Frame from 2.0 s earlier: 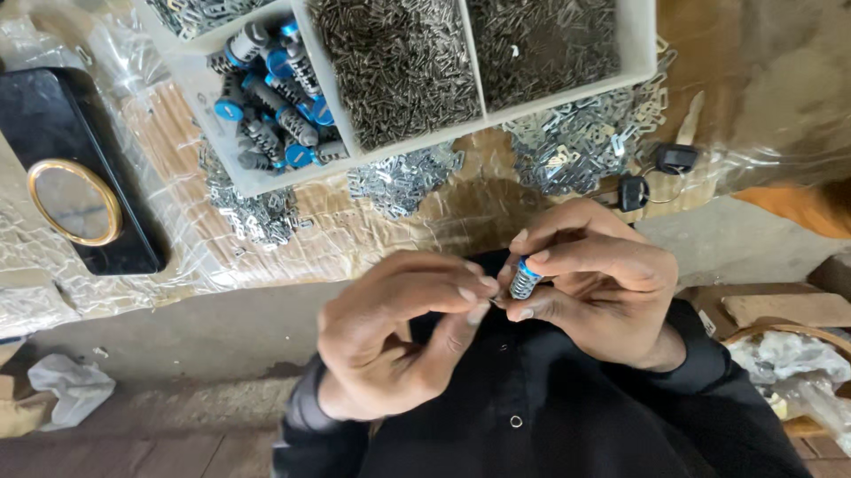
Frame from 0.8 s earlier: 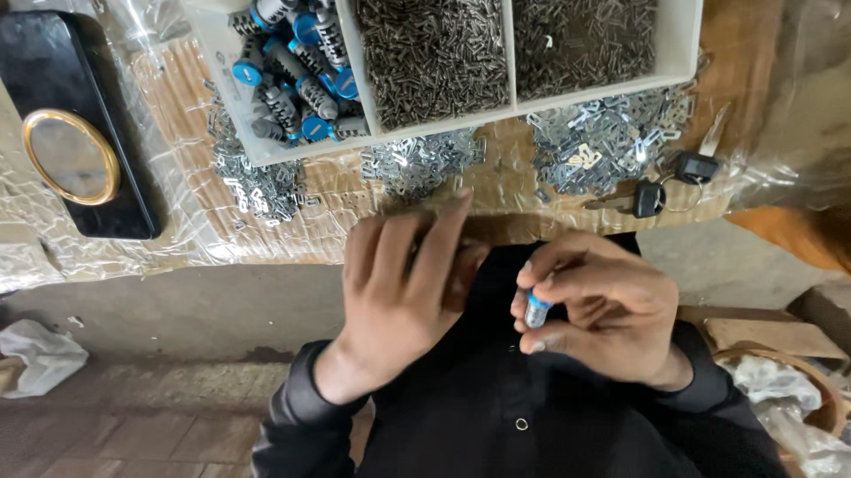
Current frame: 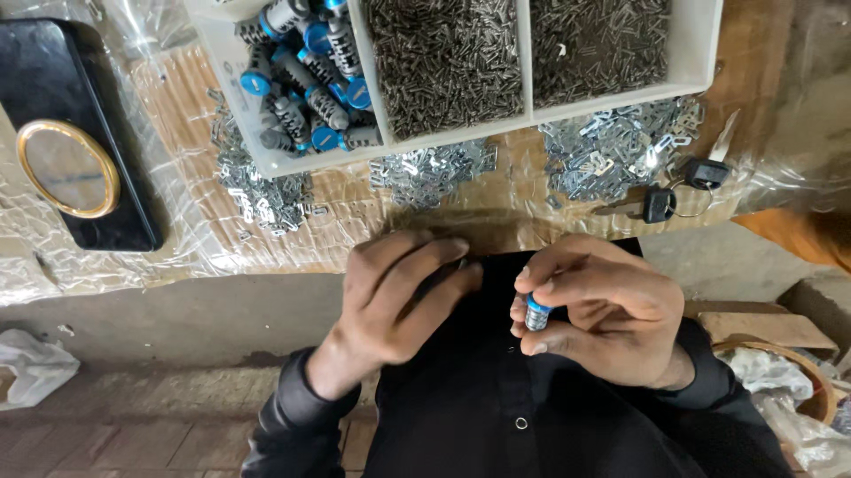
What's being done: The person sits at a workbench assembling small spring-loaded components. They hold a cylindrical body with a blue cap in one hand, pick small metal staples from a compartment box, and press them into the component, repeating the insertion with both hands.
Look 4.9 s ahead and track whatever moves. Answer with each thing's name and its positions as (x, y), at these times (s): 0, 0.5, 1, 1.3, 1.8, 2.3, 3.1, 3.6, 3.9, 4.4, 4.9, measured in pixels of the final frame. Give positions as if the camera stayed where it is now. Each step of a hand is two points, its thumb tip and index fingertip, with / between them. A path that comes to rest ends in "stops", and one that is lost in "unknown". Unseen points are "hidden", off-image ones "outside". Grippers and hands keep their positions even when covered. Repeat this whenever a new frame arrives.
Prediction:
blue-capped lock cylinder: (537, 312) (528, 294) (747, 270) (623, 255) (503, 333) (489, 342) hidden hidden hidden hidden hidden
pair of black-headed keys on a ring: (683, 187) (683, 187) (683, 187) (460, 245) (459, 430) (456, 412) hidden hidden hidden hidden hidden
blue-capped lock cylinder: hidden hidden hidden hidden hidden hidden hidden hidden (441, 139) (534, 20) (528, 25)
left hand: (471, 276)/(473, 267) (529, 306)/(526, 299) (622, 230)/(675, 190) (540, 293)/(509, 257) (450, 402)/(454, 412) (444, 385)/(456, 398) (343, 85)/(313, 37) (324, 74)/(308, 39) (424, 136)/(402, 104) (435, 69)/(435, 35) (419, 60)/(404, 13)
right hand: (538, 339)/(541, 287) (530, 321)/(526, 273) (759, 286)/(745, 259) (633, 263)/(627, 236) (507, 344)/(489, 304) (504, 349)/(489, 302) (477, 263)/(457, 206) (474, 95)/(454, 18) (472, 151)/(450, 89) (538, 30)/outside (543, 28)/outside

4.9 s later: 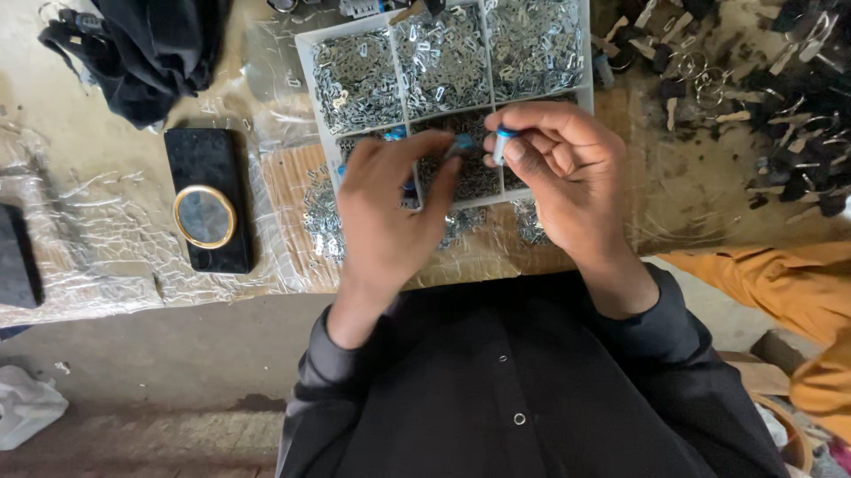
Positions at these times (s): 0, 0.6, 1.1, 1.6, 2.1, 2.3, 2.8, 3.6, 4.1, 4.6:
blue-capped lock cylinder: (503, 145) (500, 137) (492, 143) (485, 161) (478, 168) (489, 151) (482, 160) (481, 160) (484, 154) (480, 161)
blue-capped lock cylinder: (457, 146) hidden hidden (422, 191) (420, 194) (420, 194) (420, 194) (407, 186) stops
left hand: (439, 161)/(432, 139) (458, 145)/(454, 132) (461, 156)/(459, 150) (464, 165)/(454, 151) (465, 173)/(440, 168) (450, 165)/(435, 156) (461, 172)/(436, 168) (461, 161)/(435, 156) (459, 161)/(447, 150) (462, 168)/(451, 151)
right hand: (511, 146)/(509, 120) (491, 162)/(505, 115) (484, 167)/(497, 120) (474, 175)/(488, 146) (473, 187)/(482, 162) (480, 171)/(493, 131) (476, 179)/(490, 144) (479, 178)/(486, 144) (476, 172)/(492, 140) (474, 173)/(483, 145)

